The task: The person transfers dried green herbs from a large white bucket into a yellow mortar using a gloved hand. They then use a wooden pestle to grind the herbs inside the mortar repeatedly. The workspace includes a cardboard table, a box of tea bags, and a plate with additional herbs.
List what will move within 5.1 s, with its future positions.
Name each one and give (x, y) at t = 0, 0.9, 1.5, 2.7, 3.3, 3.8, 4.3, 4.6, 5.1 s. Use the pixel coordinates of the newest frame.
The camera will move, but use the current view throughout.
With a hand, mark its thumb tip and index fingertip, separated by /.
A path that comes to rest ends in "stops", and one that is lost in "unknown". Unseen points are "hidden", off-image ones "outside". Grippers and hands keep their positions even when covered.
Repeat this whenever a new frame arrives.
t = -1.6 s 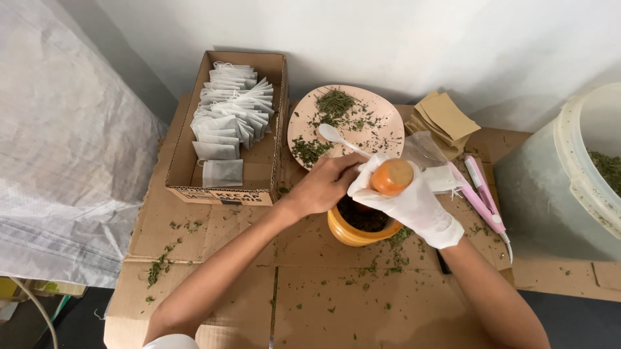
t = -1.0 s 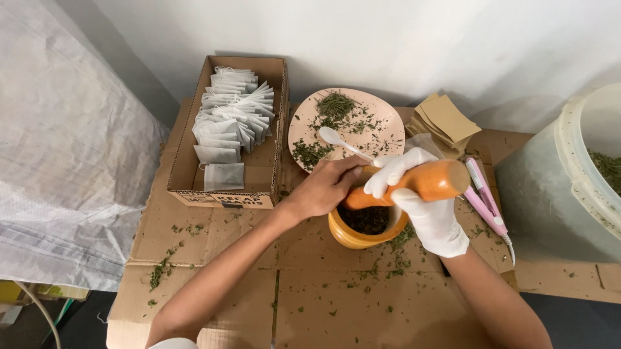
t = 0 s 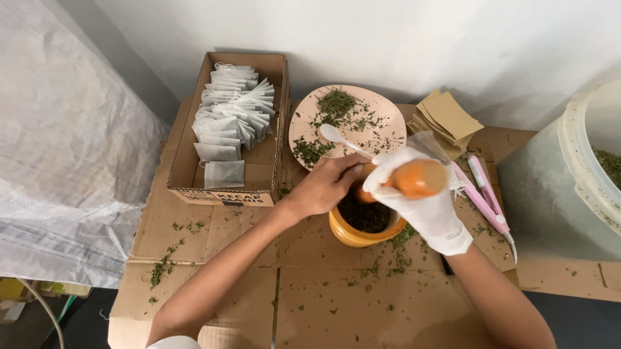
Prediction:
wooden pestle: (401, 184) (390, 189) (402, 185) (383, 190) (382, 196) (384, 187) (400, 177) (388, 180) (374, 187)
left hand: (364, 169)/(379, 170) (362, 170)/(378, 171) (362, 169)/(377, 171) (362, 169)/(377, 173) (361, 172)/(378, 173) (362, 168)/(373, 173) (362, 169)/(377, 169) (361, 167)/(375, 170) (360, 152)/(375, 169)
right hand: (367, 200)/(377, 191) (350, 200)/(360, 189) (372, 203)/(381, 191) (351, 214)/(360, 199) (349, 219)/(357, 207) (351, 209)/(366, 173) (380, 185)/(410, 145) (377, 185)/(402, 146) (363, 189)/(383, 155)

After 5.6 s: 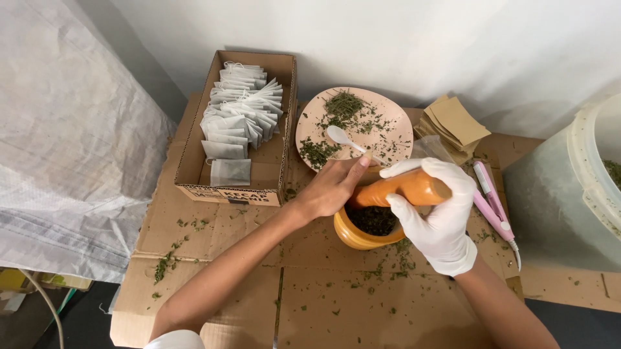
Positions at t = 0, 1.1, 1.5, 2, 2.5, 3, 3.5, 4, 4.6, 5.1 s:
wooden pestle: (399, 189) (385, 196) (394, 189) (408, 198) (404, 195) (390, 189) (408, 187) (393, 186) (396, 188) (398, 184)
left hand: (368, 155)/(378, 179) (373, 158)/(380, 181) (370, 157)/(379, 178) (373, 157)/(385, 167) (371, 156)/(381, 168) (377, 163)/(382, 184) (378, 158)/(375, 187) (377, 161)/(372, 186) (376, 160)/(381, 187) (372, 161)/(381, 178)
right hand: (384, 190)/(414, 155) (373, 197)/(386, 166) (385, 194)/(407, 160) (378, 198)/(405, 156) (387, 201)/(420, 161) (372, 193)/(392, 161) (391, 184)/(423, 151) (371, 185)/(402, 151) (393, 185)/(440, 151) (399, 191)/(445, 160)

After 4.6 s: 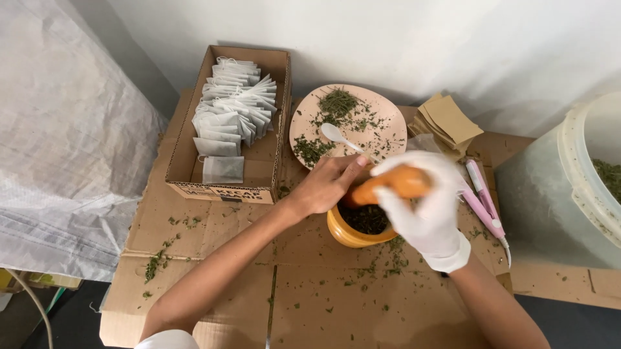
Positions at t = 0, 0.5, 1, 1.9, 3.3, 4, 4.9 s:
wooden pestle: (389, 187) (391, 184) (396, 188) (385, 189) (420, 197) (392, 181) (391, 177)
left hand: (370, 159)/(375, 187) (366, 160)/(375, 177) (369, 160)/(377, 176) (366, 150)/(366, 185) (361, 158)/(372, 177) (365, 160)/(365, 191) (363, 161)/(363, 192)
right hand: (387, 184)/(434, 151) (392, 191)/(438, 160) (375, 189)/(410, 156) (365, 185)/(393, 152) (387, 190)/(401, 191) (369, 164)/(381, 172) (361, 164)/(373, 154)

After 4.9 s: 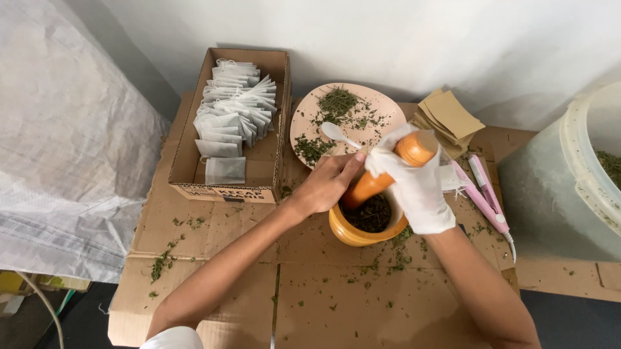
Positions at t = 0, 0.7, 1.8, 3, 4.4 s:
wooden pestle: (390, 170) (377, 180) (379, 182) (388, 177) (383, 190)
left hand: (362, 154)/(363, 186) (361, 156)/(367, 183) (356, 155)/(356, 189) (364, 159)/(371, 184) (368, 173)/(383, 166)
right hand: (360, 158)/(371, 147) (342, 163)/(353, 166) (343, 164)/(354, 176) (360, 178)/(364, 166) (355, 191)/(359, 190)

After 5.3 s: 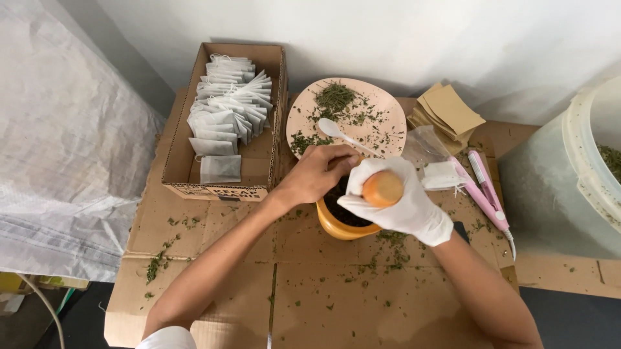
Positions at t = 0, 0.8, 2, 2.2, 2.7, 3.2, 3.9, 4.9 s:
wooden pestle: (376, 192) (373, 180) (379, 175) (382, 178) (371, 180) (374, 181) (386, 187) (384, 177)
right hand: (341, 198)/(355, 193) (342, 183)/(353, 181) (350, 172)/(361, 166) (365, 163)/(377, 165) (341, 194)/(354, 184) (381, 158)/(367, 157) (352, 198)/(358, 187) (356, 178)/(369, 172)

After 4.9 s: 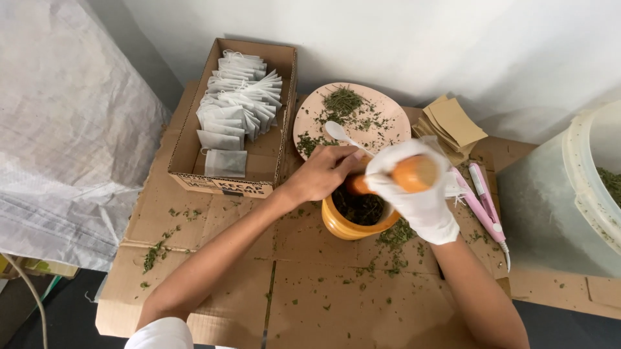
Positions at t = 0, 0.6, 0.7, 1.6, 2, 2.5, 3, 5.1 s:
wooden pestle: (393, 179) (388, 181) (389, 173) (411, 185) (414, 173) (393, 187) stops
right hand: (365, 179)/(379, 173) (357, 167)/(366, 159) (360, 168)/(369, 156) (403, 191)/(406, 185) (395, 178)/(409, 171) (369, 200)/(372, 192) (365, 189)/(379, 183) (366, 186)/(374, 180)

